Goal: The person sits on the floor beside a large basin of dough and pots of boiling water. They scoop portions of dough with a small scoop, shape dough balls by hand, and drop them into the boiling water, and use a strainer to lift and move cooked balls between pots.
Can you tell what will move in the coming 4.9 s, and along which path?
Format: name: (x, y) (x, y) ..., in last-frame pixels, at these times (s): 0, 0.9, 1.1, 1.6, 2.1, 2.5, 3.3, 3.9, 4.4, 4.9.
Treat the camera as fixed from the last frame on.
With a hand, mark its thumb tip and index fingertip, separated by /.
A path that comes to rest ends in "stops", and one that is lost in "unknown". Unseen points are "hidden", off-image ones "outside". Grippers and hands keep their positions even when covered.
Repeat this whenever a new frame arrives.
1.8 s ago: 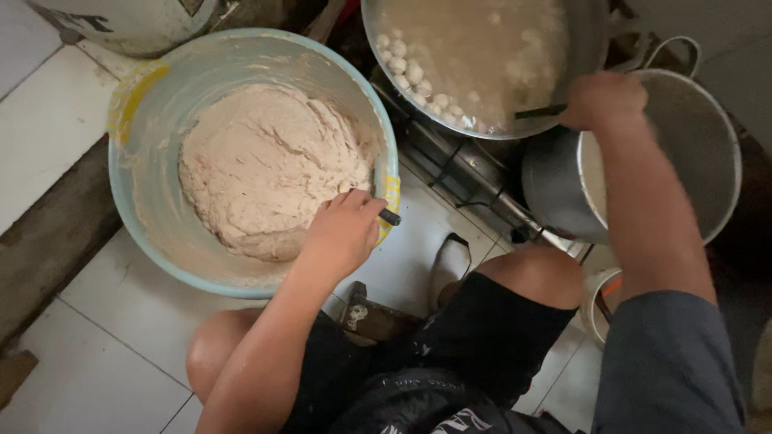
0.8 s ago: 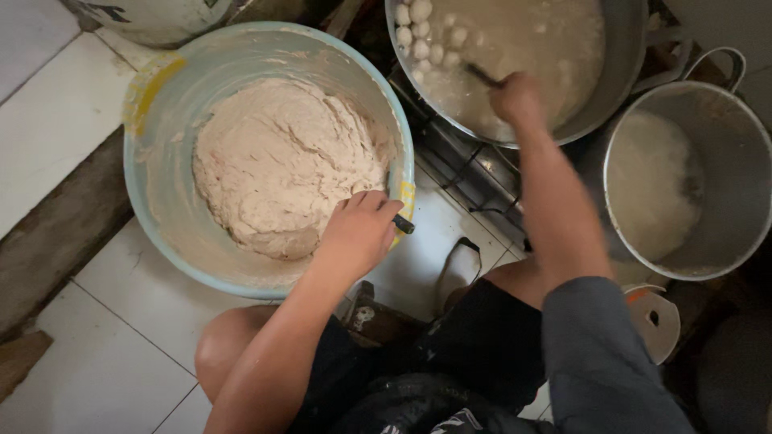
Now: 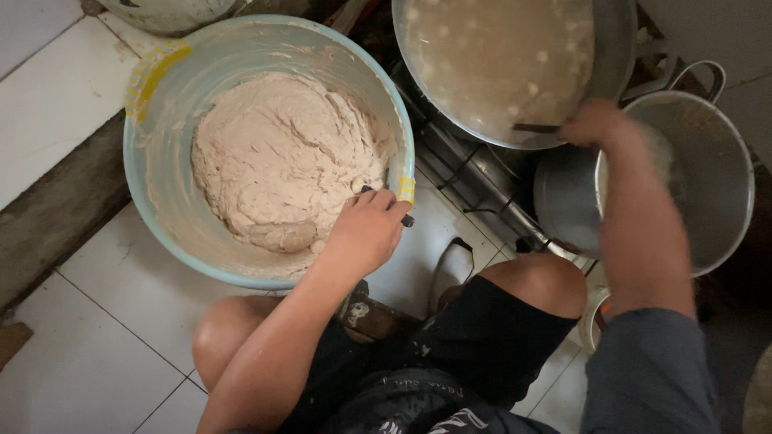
long dark-handled ladle: (537, 128) (700, 212) (742, 347) (629, 370) (655, 320) stops
wire strainer with wooden handle: hidden outside outside outside outside outside (699, 155) (575, 124) (542, 134) (519, 131)
left hand: (398, 229)/(407, 206) (399, 226)/(409, 204) (404, 235)/(414, 216) (405, 233)/(418, 215) (391, 218)/(406, 210) (387, 214)/(397, 207) (437, 217)/(445, 194) (414, 229)/(421, 213) (418, 240)/(429, 222) (416, 242)/(426, 226)
right hand: (553, 133)/(564, 127) (681, 224)/(689, 218) (675, 344)/(676, 343) (611, 379)/(606, 376) outside outside (658, 177)/(720, 146) (558, 161)/(574, 128) (510, 158)/(514, 154) (499, 153)/(495, 152)

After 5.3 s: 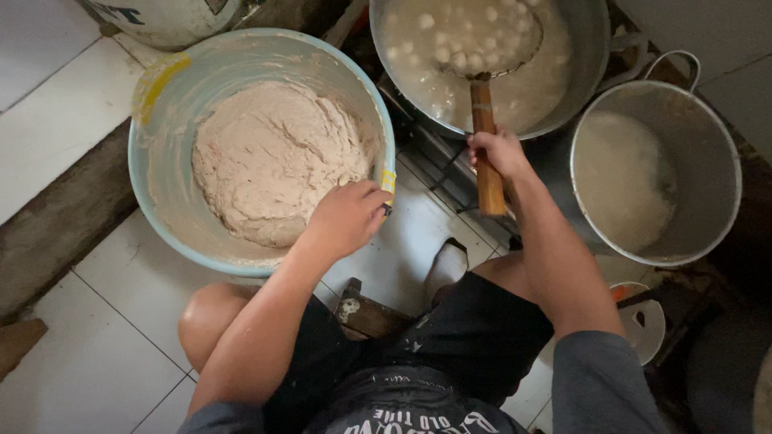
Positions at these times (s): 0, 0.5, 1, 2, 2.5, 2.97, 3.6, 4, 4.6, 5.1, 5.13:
wire strainer with wooden handle: (482, 111) (509, 135) (557, 172) outside outside (766, 247) (543, 124) (504, 127) (475, 110) (466, 110) (466, 109)
left hand: (381, 215)/(388, 200) (380, 206)/(388, 192) (383, 204)/(391, 190) (378, 224)/(386, 211) (376, 226)/(384, 211) (384, 221)/(391, 205) (382, 228)/(391, 213) (389, 235)/(398, 220) (387, 218)/(398, 205) (383, 223)/(391, 209) (382, 223)/(390, 209)
right hand: (467, 135)/(470, 135) (495, 180)/(502, 165) (537, 236)/(542, 206) outside outside (731, 239)/(758, 224) (531, 158)/(549, 141) (490, 161)/(493, 165) (475, 135)/(472, 138) (463, 136)/(461, 138) (464, 136)/(462, 139)

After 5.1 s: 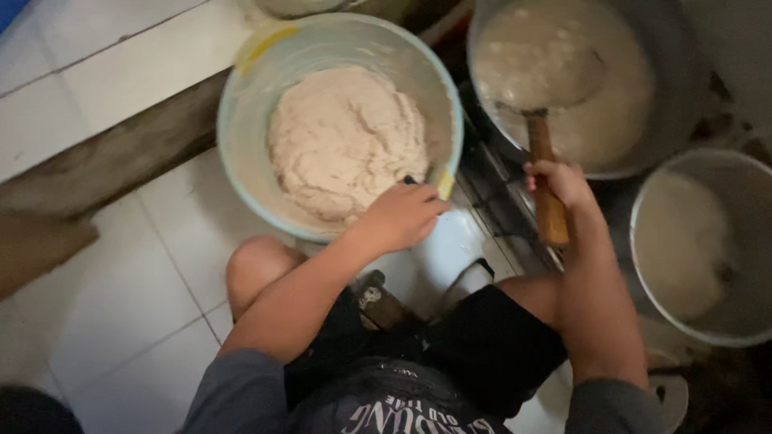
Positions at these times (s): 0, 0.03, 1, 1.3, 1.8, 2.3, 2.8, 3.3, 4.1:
wire strainer with wooden handle: (539, 139) (539, 138) (620, 211) (726, 338) outside outside (770, 264) (617, 181) (541, 147)
right hand: (529, 163)/(526, 164) (529, 163)/(526, 165) (591, 257)/(600, 230) (661, 376)/(687, 353) outside outside (708, 266)/(723, 257) (592, 207)/(604, 197) (521, 165)/(521, 165)

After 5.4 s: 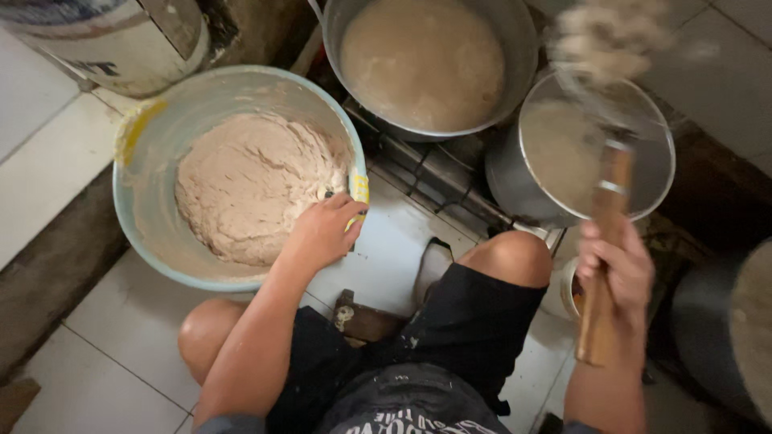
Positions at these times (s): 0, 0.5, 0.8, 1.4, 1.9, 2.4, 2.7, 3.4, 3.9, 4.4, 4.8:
wire strainer with wooden handle: (612, 187) outside outside (656, 283) (508, 104) (503, 134) (463, 135) (420, 103) (513, 115) (702, 327) hidden
left hand: (360, 224)/(363, 210) (363, 229)/(368, 214) (360, 231)/(365, 216) (358, 225)/(364, 211) (355, 224)/(359, 208) (359, 237)/(364, 221) (361, 242)/(366, 226) (345, 234)/(349, 217) (349, 230)/(352, 213) (328, 249)/(324, 243) (329, 243)/(327, 238)
right hand: (598, 244)/(601, 212) (764, 303)/(757, 303) (758, 335)/(755, 336) (666, 248)/(670, 248) (499, 144)/(512, 122) (492, 161)/(502, 145) (456, 163)/(460, 161) (417, 130)/(416, 127) (513, 156)/(511, 140) (702, 298)/(711, 292) (703, 336)/(718, 333)

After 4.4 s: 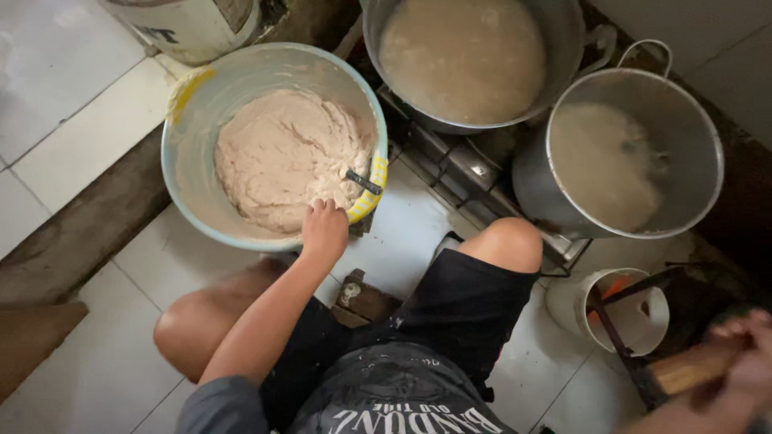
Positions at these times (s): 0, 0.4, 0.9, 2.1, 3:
wire strainer with wooden handle: (718, 359) hidden hidden (552, 135) (481, 100)
left hand: (341, 225)/(339, 219) (343, 219)/(343, 215) (346, 219)/(346, 215) (322, 185)/(317, 167) (318, 176)/(311, 157)
right hand: (723, 329)/(734, 324) (723, 373)/(742, 372) (740, 397)/(770, 398) (546, 169)/(558, 149) (497, 128)/(487, 115)

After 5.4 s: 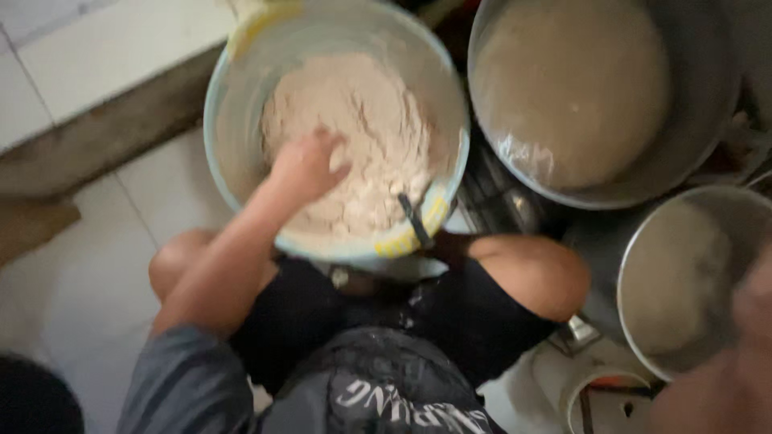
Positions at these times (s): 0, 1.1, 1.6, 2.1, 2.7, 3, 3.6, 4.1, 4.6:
small black-handled scoop: (413, 217) (397, 199) (428, 188) (481, 196) (688, 249) (648, 250) (639, 263) (565, 351) (584, 187)
left hand: (346, 170)/(345, 143) (354, 163)/(343, 141) (300, 127)/(261, 119) (309, 47)/(295, 42) (404, 126)/(374, 80) (298, 62)/(270, 56) (453, 96)/(437, 73) (353, 120)/(336, 110) (414, 165)/(400, 166)
right hand: (711, 263)/(752, 206) (405, 210)/(414, 198) (428, 195)/(438, 185) (483, 213)/(482, 190) (690, 224)/(692, 214) (670, 229)/(681, 213) (625, 254)/(629, 250) (562, 279)/(562, 277) (580, 197)/(586, 194)

